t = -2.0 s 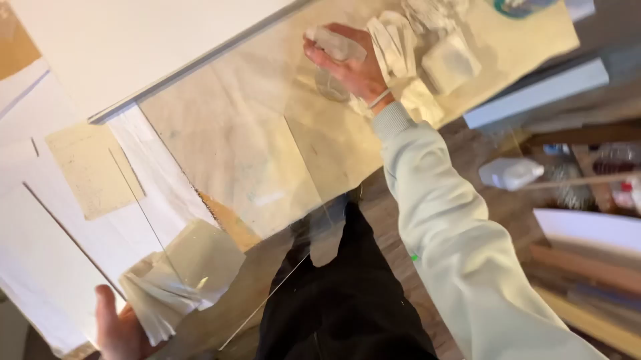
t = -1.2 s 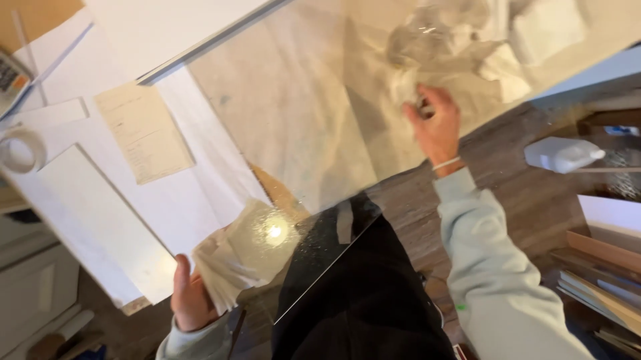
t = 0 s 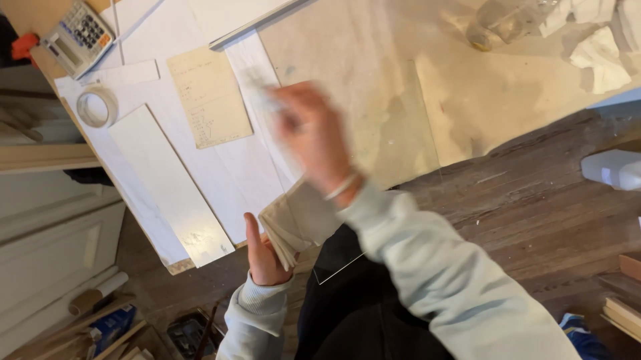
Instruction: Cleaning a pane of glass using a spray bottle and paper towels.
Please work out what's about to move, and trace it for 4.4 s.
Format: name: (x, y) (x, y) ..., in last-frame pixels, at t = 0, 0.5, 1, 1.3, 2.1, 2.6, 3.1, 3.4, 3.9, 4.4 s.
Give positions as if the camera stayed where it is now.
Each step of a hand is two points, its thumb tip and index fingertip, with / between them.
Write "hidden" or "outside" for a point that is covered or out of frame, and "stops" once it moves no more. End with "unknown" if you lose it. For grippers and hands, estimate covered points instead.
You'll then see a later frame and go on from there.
clear glass pane: (325, 165) (325, 167) (328, 169) (323, 168) (343, 164) (345, 167) (346, 172) (345, 172) (349, 169) (330, 159)
folded white paper towel pad: (295, 220) (295, 216) (284, 238) (308, 214) (299, 201) (311, 206) (312, 212) (311, 210) (309, 210) (297, 209)
blue-stained crumpled paper towel: (260, 90) (428, 92) (248, 164) (368, 130) (325, 213) (389, 192) (444, 182) (402, 218) (479, 145) (517, 78)
left hand: (245, 218)/(294, 206) (231, 219)/(285, 206) (255, 220)/(287, 204) (277, 213)/(296, 195) (286, 208)/(299, 193) (291, 212)/(303, 188) (289, 218)/(302, 192) (288, 217)/(301, 192) (285, 216)/(296, 191) (274, 214)/(286, 196)
right hand: (285, 115)/(263, 85) (429, 105)/(433, 83) (272, 191)/(251, 165) (382, 147)/(384, 129) (335, 222)/(332, 200) (391, 206)/(387, 189) (449, 196)/(452, 178) (405, 237)/(403, 223) (479, 161)/(484, 143) (588, 53)/(609, 28)

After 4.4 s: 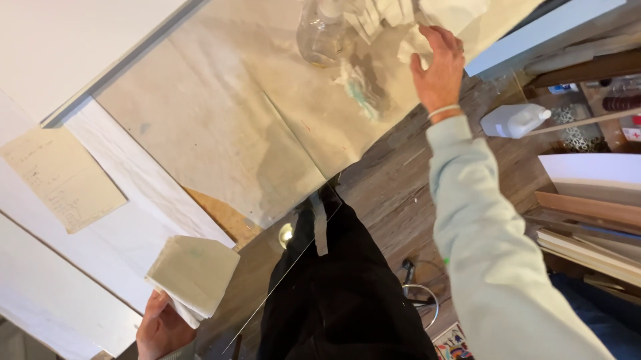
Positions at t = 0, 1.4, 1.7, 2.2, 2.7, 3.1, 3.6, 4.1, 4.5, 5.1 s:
clear glass pane: (218, 210) (213, 216) (217, 220) (215, 219) (215, 217) (211, 221) stops
folded white paper towel pad: (193, 275) (208, 269) (206, 271) (210, 273) (210, 248) (208, 271) (204, 274) (207, 265) (200, 275) (197, 276)
small white paper towel: (414, 46) (86, 198) (278, 108) (268, 104) outside (259, 109) (183, 150) (21, 341) (282, 148) (305, 169)
left hand: (162, 293)/(181, 263) (175, 289)/(196, 260) (171, 291)/(191, 262) (177, 292)/(198, 263) (175, 298)/(196, 266) (172, 295)/(193, 263) (162, 297)/(188, 267) (163, 295)/(187, 269) (155, 302)/(182, 270) (140, 304)/(175, 267)
right hand: (416, 54)/(423, 31) (124, 215)/(101, 208) (284, 105)/(288, 94) (271, 112)/(266, 98) (51, 253)/(0, 256) (266, 116)/(258, 104) (186, 162)/(170, 148) (90, 322)/(45, 323) (287, 165)/(279, 153) (301, 182)/(298, 170)

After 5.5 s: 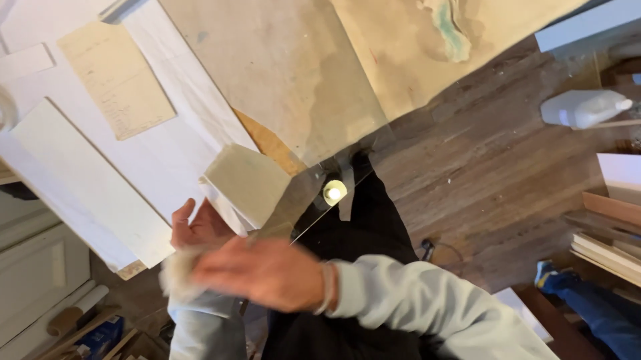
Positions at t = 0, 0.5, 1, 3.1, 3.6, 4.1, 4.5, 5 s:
clear glass pane: (275, 138) (266, 136) (265, 139) hidden hidden (277, 132) (285, 126) (283, 126)
folded white paper towel pad: (246, 185) (243, 187) (240, 188) hidden hidden (231, 193) (245, 187) (259, 182)
small white paper towel: (180, 272) (338, 148) (380, 129) (506, 12) stops
right hand: (230, 284)/(199, 276) (347, 173)/(341, 160) (385, 141)/(383, 130) outside outside outside outside (355, 7)/outside

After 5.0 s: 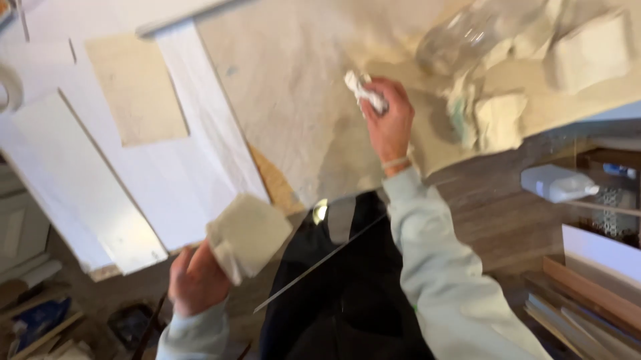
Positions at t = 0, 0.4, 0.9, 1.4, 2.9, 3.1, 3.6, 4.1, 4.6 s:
clear glass pane: (280, 185) (274, 190) (268, 192) (265, 194) (268, 187) (270, 186) (271, 191) (252, 209) (256, 205)
folded white paper towel pad: (248, 235) (249, 239) (251, 243) (243, 247) (243, 237) (227, 252) (251, 236) (232, 254) (237, 244)
crumpled white rag: (366, 92) (273, 107) (336, 131) (183, 141) (292, 136) (208, 193) (373, 157) (258, 268) (324, 191)
left hand: (182, 246)/(231, 222) (195, 257)/(229, 226) (199, 262)/(228, 231) (198, 257)/(230, 223) (176, 258)/(226, 223) (173, 254)/(225, 220) (173, 256)/(234, 222) (153, 271)/(227, 227) (156, 263)/(231, 220)
right hand: (364, 100)/(368, 87) (290, 135)/(286, 119) (341, 153)/(338, 156) (212, 177)/(190, 160) (294, 159)/(282, 144) (278, 188)/(273, 168) (308, 200)/(299, 182) (268, 272)/(258, 273) (290, 242)/(287, 235)

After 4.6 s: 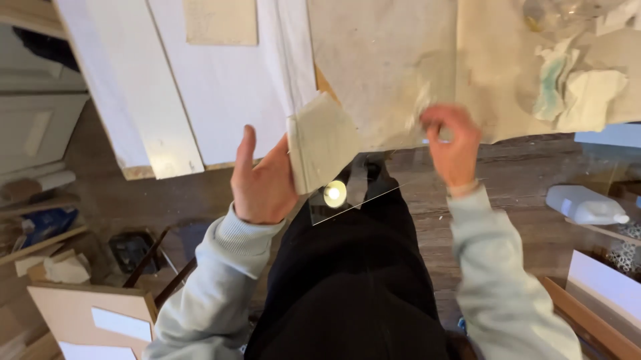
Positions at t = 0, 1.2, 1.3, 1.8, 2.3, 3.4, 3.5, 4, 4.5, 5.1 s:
clear glass pane: (356, 100) (352, 101) (363, 98) (356, 103) (356, 97) (371, 101) (374, 97) (376, 107) (382, 107) (373, 95)
crumpled white rag: (426, 108) (339, 199) (409, 140) (314, 210) (431, 139) (411, 145) (317, 195) (463, 155) (373, 175) (455, 136)
left hand: (241, 129)/(314, 119) (238, 124)/(316, 116) (247, 123)/(321, 115) (239, 125)/(318, 116) (238, 124)/(310, 116) (236, 110)/(323, 110) (238, 111)/(326, 111) (236, 119)/(325, 113) (237, 118)/(332, 111) (239, 108)/(321, 111)
right hand: (368, 160)/(367, 152) (372, 186)/(370, 179) (361, 190)/(356, 183) (339, 201)/(332, 199) (435, 152)/(433, 139) (412, 166)/(406, 159) (360, 197)/(348, 190) (436, 177)/(436, 162) (388, 200)/(379, 184) (452, 157)/(457, 142)

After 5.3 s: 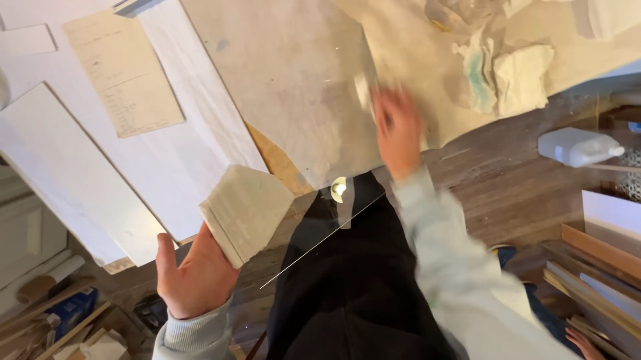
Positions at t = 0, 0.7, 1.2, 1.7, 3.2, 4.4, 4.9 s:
clear glass pane: (278, 158) (272, 144) (279, 143) (265, 150) (307, 151) (344, 123) (302, 156)
folded white paper towel pad: (246, 212) (234, 206) (241, 204) (238, 209) (261, 215) (292, 199) (249, 216)
crumpled white rag: (365, 92) (325, 145) (374, 87) (259, 57) (413, 60) (396, 31) (378, 29)
left hand: (154, 235)/(234, 199) (142, 222)/(219, 186) (154, 224)/(221, 192) (163, 237)/(221, 196) (210, 236)/(234, 207) (228, 232)/(256, 184) (197, 240)/(217, 205)
right hand: (380, 104)/(373, 92) (331, 163)/(322, 151) (379, 94)/(373, 85) (275, 69)/(257, 53) (453, 94)/(460, 68) (465, 53)/(447, 24) outside

